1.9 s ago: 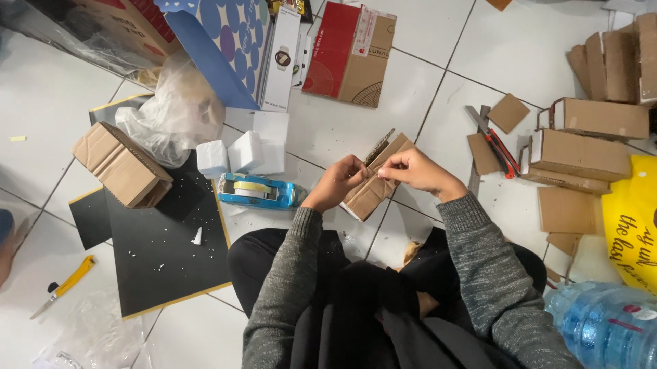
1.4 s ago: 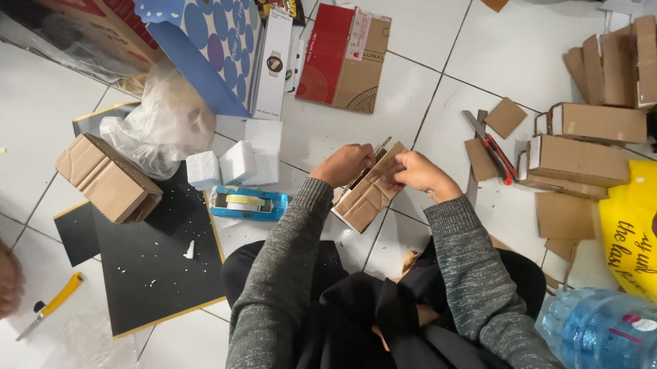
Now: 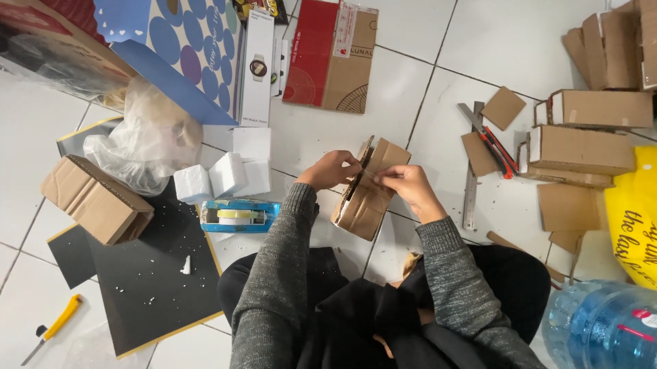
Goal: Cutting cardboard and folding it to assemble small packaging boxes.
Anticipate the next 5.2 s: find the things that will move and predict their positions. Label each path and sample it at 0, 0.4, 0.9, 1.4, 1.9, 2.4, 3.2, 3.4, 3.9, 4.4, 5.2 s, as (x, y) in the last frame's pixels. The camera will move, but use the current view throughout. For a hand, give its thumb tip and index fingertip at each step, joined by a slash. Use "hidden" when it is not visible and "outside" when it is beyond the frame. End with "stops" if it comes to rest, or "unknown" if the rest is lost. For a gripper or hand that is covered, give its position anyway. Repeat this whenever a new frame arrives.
small cardboard box with white foam insert: (371, 191) (370, 190) (371, 190) (370, 190) (370, 190) (369, 190) (388, 223) (395, 225) (404, 224) (410, 214) (440, 168)
left hand: (365, 171)/(357, 172) (354, 169)/(353, 172) (353, 171)/(353, 173) (356, 173)/(354, 175) (356, 174)/(353, 168) (354, 169)/(354, 166) (367, 208)/(361, 205) (395, 259)/(363, 197) (407, 268)/(374, 184) (417, 260)/(398, 182) (429, 200)/(439, 135)
right hand: (374, 180)/(376, 175) (371, 180)/(373, 176) (370, 180)/(375, 177) (370, 180)/(382, 176) (373, 182)/(380, 175) (370, 174)/(378, 173) (419, 206)/(413, 190) (416, 212)/(410, 202) (396, 213)/(415, 194) (405, 202)/(425, 189) (485, 154)/(499, 148)

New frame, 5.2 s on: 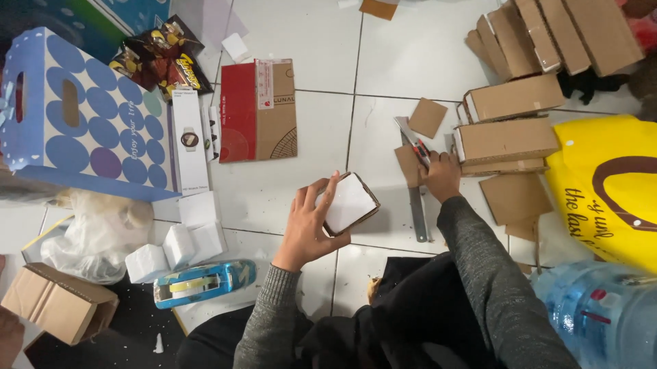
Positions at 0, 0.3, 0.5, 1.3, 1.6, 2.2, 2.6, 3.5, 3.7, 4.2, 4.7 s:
small cardboard box with white foam insert: (348, 203) (349, 206) (349, 212) (339, 237) stops
red and black utility knife: (419, 150) (422, 180) (426, 208) (383, 262) (382, 262) (383, 265) (381, 264) (382, 260) (380, 262) (378, 261) (375, 259)
left hand: (346, 235)/(338, 174) (361, 231)/(350, 192) (360, 234)/(350, 198) (351, 260)/(349, 228) stops
right hand: (422, 165)/(434, 156) (419, 186)/(423, 180) (427, 212)/(419, 210) (397, 286)/(377, 248) (392, 286)/(373, 248) (392, 289)/(373, 248) (391, 287)/(372, 249) (395, 289)/(377, 246) (391, 288)/(372, 248) stops

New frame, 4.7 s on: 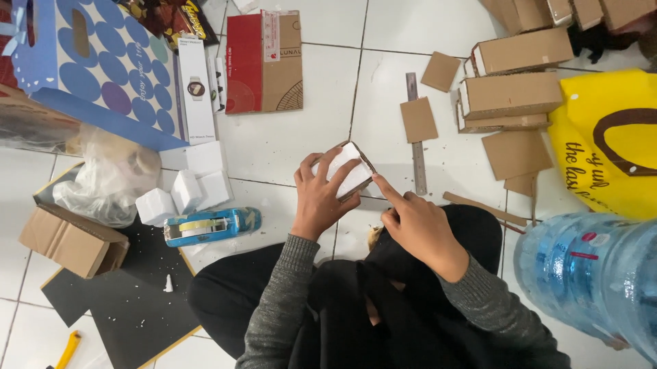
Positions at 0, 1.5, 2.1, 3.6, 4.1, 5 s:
red and black utility knife: (382, 188) (407, 169) (386, 151) stops
left hand: (355, 191)/(358, 162) (356, 192)/(345, 156) (361, 191)/(335, 159) (347, 198)/(332, 159) (348, 201)/(334, 161) (357, 200)/(326, 135)
right hand: (393, 215)/(378, 182) (411, 192)/(406, 153) (373, 156)/(366, 153) (364, 169)/(357, 169) (364, 167)/(364, 169) (364, 174)/(359, 172)

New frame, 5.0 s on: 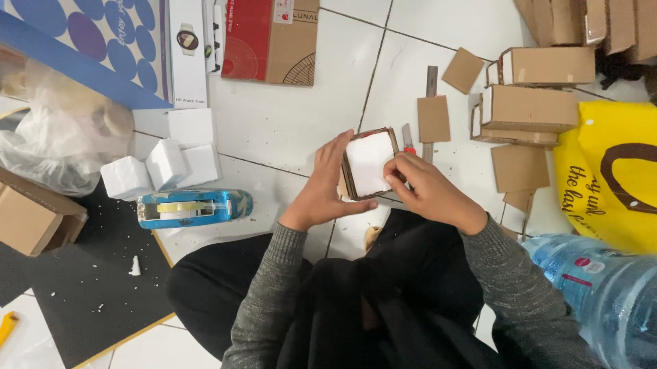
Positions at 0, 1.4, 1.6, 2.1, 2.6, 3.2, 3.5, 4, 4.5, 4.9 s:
small cardboard box with white foam insert: (370, 164) (376, 169) (376, 167) (377, 167) (377, 167) (377, 167) (377, 167) (383, 163) stops
red and black utility knife: (410, 150) (410, 150) (410, 150) (410, 150) (410, 150) (410, 150) (415, 164) (456, 179) (450, 194) (433, 176)
left hand: (380, 210)/(354, 132) (391, 206)/(362, 137) (391, 202)/(360, 134) (379, 169)/(375, 139) (411, 189)/(410, 179) (364, 176)/(355, 180) (331, 170)/(333, 146) (391, 155)/(381, 127) (400, 151)/(378, 127) (397, 150)/(377, 126)
right hand: (389, 180)/(382, 177) (392, 161)/(390, 163) (409, 149)/(405, 147) (421, 176)/(416, 166) (408, 196)/(403, 178) (440, 162)/(441, 150) (403, 180)/(419, 158) (447, 170)/(435, 165) (428, 207)/(421, 171) (425, 206)/(413, 172)

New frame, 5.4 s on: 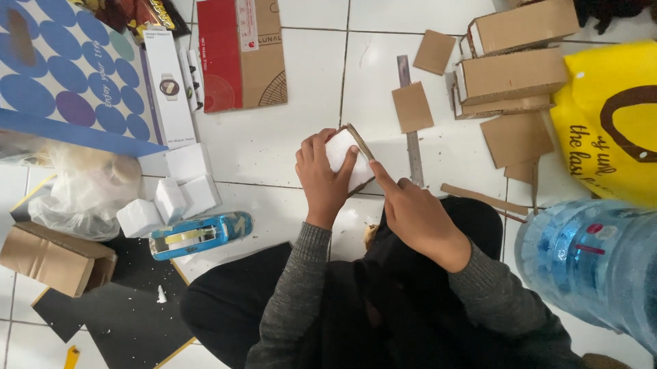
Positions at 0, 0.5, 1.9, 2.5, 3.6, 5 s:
left hand: (355, 148)/(334, 131) (352, 148)/(333, 132) (355, 148)/(334, 131) (355, 150)/(335, 132) (344, 150)/(337, 128) (342, 152)/(336, 130)
right hand: (390, 199)/(374, 167) (395, 200)/(379, 168) (386, 193)/(374, 166) (386, 195)/(373, 163) (361, 154)/(354, 154) (357, 153)/(354, 154)

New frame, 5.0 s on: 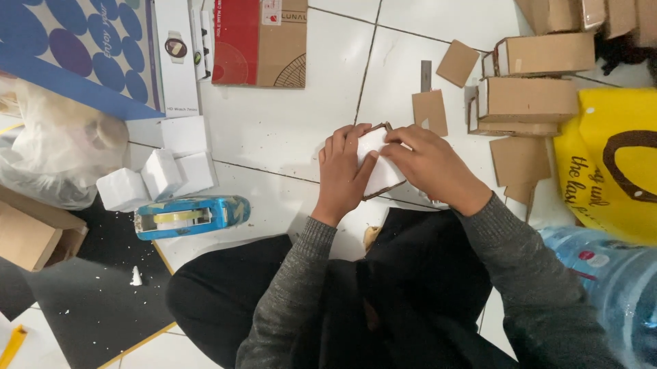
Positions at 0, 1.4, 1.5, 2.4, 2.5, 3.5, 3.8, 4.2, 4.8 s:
red and black utility knife: hidden (432, 168) (430, 167) (444, 183) (441, 188) (432, 206) stops
left hand: (375, 151)/(369, 127) (385, 164)/(369, 103) (394, 160)/(380, 107) (396, 189)/(385, 132) (398, 190)/(388, 136) (391, 165)/(391, 136) stops
right hand: (390, 154)/(386, 155) (451, 158)/(444, 141) (435, 171)/(445, 152) (441, 184)/(438, 157) (439, 191)/(431, 150) (427, 207)/(414, 174) (434, 206)/(420, 174) (433, 209)/(420, 181) (432, 211)/(418, 179)

